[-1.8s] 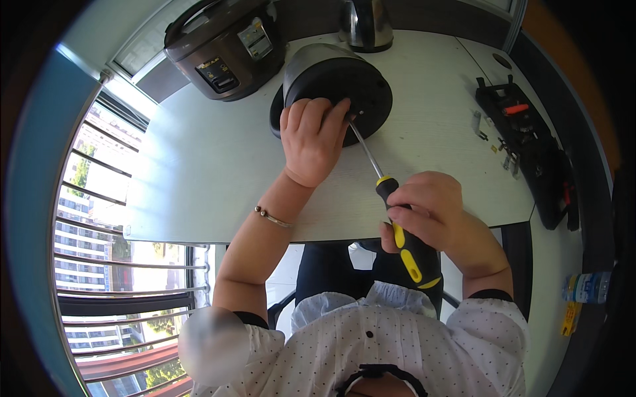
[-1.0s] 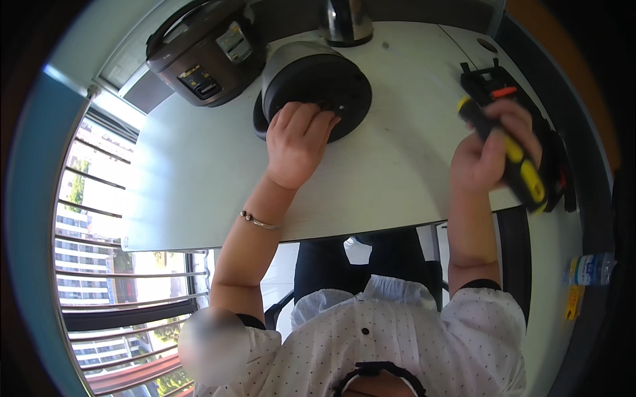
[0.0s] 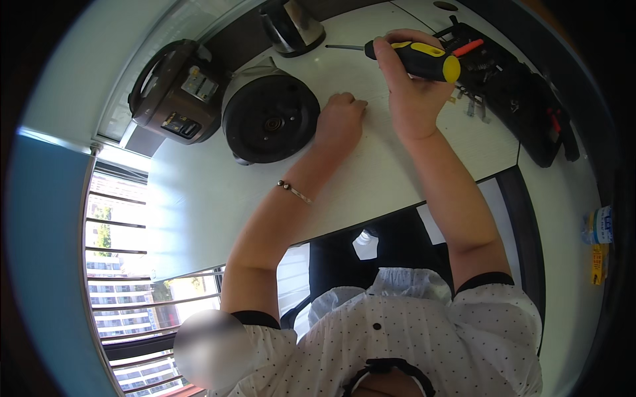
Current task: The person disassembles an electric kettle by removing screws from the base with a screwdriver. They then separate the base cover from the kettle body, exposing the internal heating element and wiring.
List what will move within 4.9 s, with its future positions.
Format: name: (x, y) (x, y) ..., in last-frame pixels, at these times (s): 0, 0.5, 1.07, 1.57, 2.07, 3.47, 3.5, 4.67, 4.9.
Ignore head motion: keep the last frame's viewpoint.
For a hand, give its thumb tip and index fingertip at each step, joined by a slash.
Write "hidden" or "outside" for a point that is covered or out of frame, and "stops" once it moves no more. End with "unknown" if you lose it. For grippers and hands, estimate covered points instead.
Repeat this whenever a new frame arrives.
yellow and black screwdriver: (396, 55) (394, 60) (343, 166) (330, 186) (328, 184) (328, 186) (328, 186) (328, 193) (333, 194)
left hand: (360, 115)/(363, 109) (323, 137)/(321, 131) (275, 127)/(269, 124) (275, 126)/(271, 123) (275, 128)/(272, 124) (277, 127)/(273, 123) (277, 127)/(273, 123) (306, 150)/(313, 131) (307, 153)/(317, 137)
right hand: (374, 47)/(388, 37) (384, 54)/(396, 40) (342, 179)/(332, 157) (331, 203)/(312, 190) (322, 200)/(312, 185) (322, 201)/(313, 187) (322, 201)/(313, 187) (329, 204)/(311, 204) (333, 203)/(317, 203)

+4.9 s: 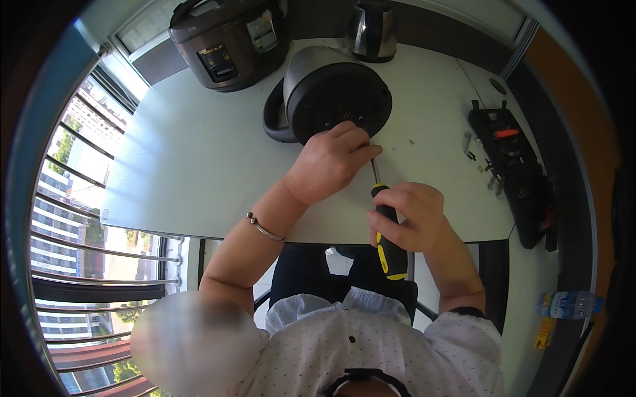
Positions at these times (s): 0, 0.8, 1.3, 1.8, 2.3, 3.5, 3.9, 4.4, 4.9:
yellow and black screwdriver: (385, 212) (413, 198) (419, 196) (414, 198) (407, 204) (411, 201) (412, 203) (408, 205) (397, 205)
left hand: (356, 159)/(378, 150) (333, 104)/(314, 75) (322, 98)/(300, 71) (323, 98)/(302, 71) (324, 98)/(303, 70) (324, 97)/(303, 69) (320, 96)/(303, 66) (373, 159)/(395, 146) (369, 164)/(382, 155)
right hand: (375, 219)/(371, 215) (403, 213)/(420, 202) (407, 213)/(423, 200) (402, 214)/(422, 199) (397, 220)/(418, 204) (405, 226)/(418, 219) (402, 234)/(423, 207) (397, 236)/(417, 213) (386, 237)/(410, 217)

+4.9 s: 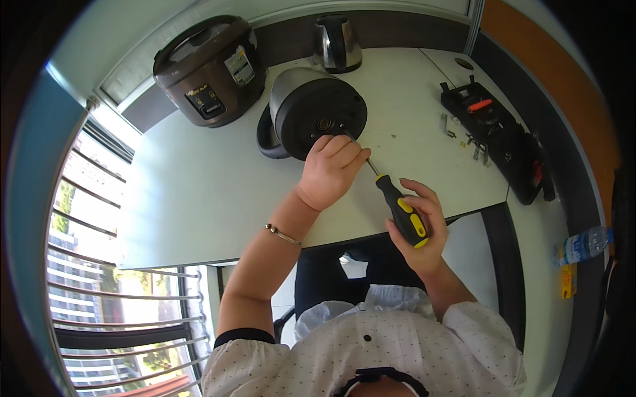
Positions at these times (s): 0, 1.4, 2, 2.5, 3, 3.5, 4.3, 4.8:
yellow and black screwdriver: (391, 193) (389, 197) (388, 197) (384, 200) (382, 200) (382, 201) (402, 203) (450, 176)
small metal screw: (342, 126) (340, 127) (341, 127) (340, 127) (340, 127) (340, 128) (350, 156) (364, 148)
left hand: (358, 164)/(367, 153) (359, 163)/(364, 155) (356, 162)/(362, 154) (357, 160)/(360, 154) (357, 159)/(361, 152) (358, 159)/(356, 153) (342, 157)/(340, 147) (348, 165)/(353, 160)
right hand: (388, 224)/(404, 200) (384, 230)/(400, 204) (383, 233)/(396, 204) (381, 230)/(397, 203) (378, 233)/(389, 205) (376, 231)/(393, 204) (392, 232)/(408, 211) (442, 195)/(457, 179)

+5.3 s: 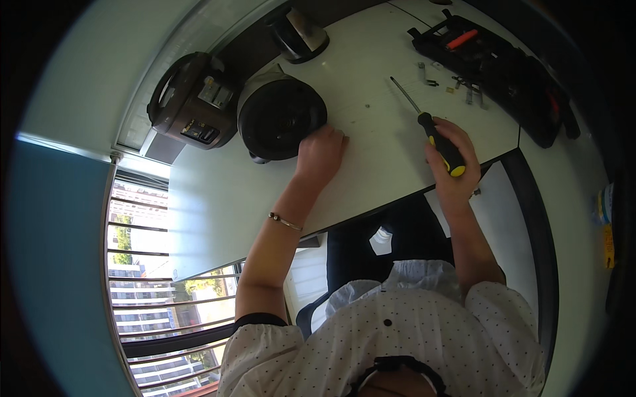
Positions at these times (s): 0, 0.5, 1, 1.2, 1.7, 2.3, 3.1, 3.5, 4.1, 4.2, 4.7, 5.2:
yellow and black screwdriver: (431, 128) (432, 130) (431, 130) (431, 128) (432, 129) (435, 128) (351, 180) (350, 189) stops
small metal screw: (354, 117) (367, 107) (358, 106) stops
left hand: (345, 140)/(341, 138) (367, 110)/(364, 105) (360, 123)/(354, 113) (363, 123)/(358, 111) (284, 125)/(258, 106) (283, 143)/(246, 128) (302, 145)/(315, 154) (311, 146)/(328, 151) (311, 142)/(328, 148) stops
right hand: (427, 147)/(436, 127) (423, 146)/(434, 128) (424, 147)/(434, 128) (425, 145)/(433, 127) (426, 146)/(434, 128) (432, 145)/(438, 128) (364, 204)/(360, 191) (362, 212)/(356, 203) (361, 211)/(354, 202) (361, 210)/(354, 201) stops

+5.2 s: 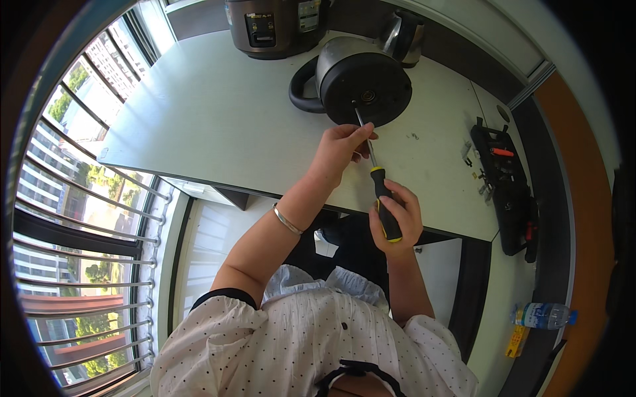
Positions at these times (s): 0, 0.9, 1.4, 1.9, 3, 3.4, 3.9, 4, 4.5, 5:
yellow and black screwdriver: (382, 185) (390, 176) (387, 177) (390, 177) (388, 181) (398, 181) (394, 180) stops
left hand: (371, 125)/(373, 141) (349, 121)/(332, 116) (335, 111)/(313, 97) (336, 112)/(317, 98) (337, 113)/(318, 97) (337, 113)/(319, 96) (337, 113)/(315, 97) (337, 113)/(315, 97) (333, 117)/(313, 94) (377, 129)/(371, 146)
right hand: (372, 208)/(384, 197) (387, 203)/(403, 179) (380, 205)/(395, 182) (389, 205)/(397, 191) (382, 208)/(398, 184) (398, 205)/(407, 182) (394, 207)/(413, 180) (390, 206)/(409, 181) (393, 206)/(404, 182) (391, 210)/(391, 190)

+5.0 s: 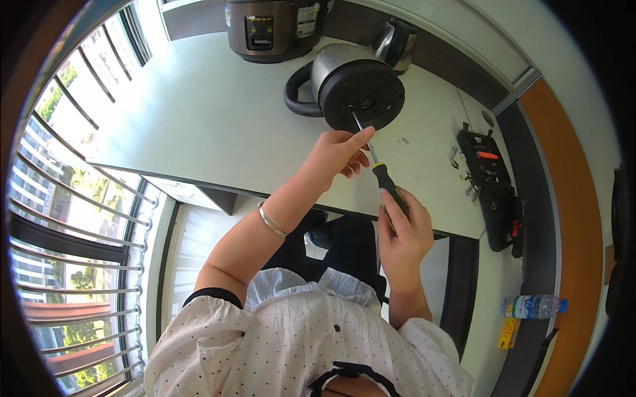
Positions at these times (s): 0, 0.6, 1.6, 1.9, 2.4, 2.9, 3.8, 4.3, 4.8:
yellow and black screwdriver: (385, 180) (383, 183) (383, 184) (382, 183) (382, 183) (378, 183) (373, 185) (372, 186) (381, 187)
right hand: (385, 210)/(386, 191) (375, 214)/(399, 186) (378, 214)/(395, 192) (377, 213)/(394, 192) (377, 214)/(393, 191) (374, 215)/(398, 187) (365, 219)/(386, 190) (367, 219)/(384, 193) (377, 219)/(393, 196)

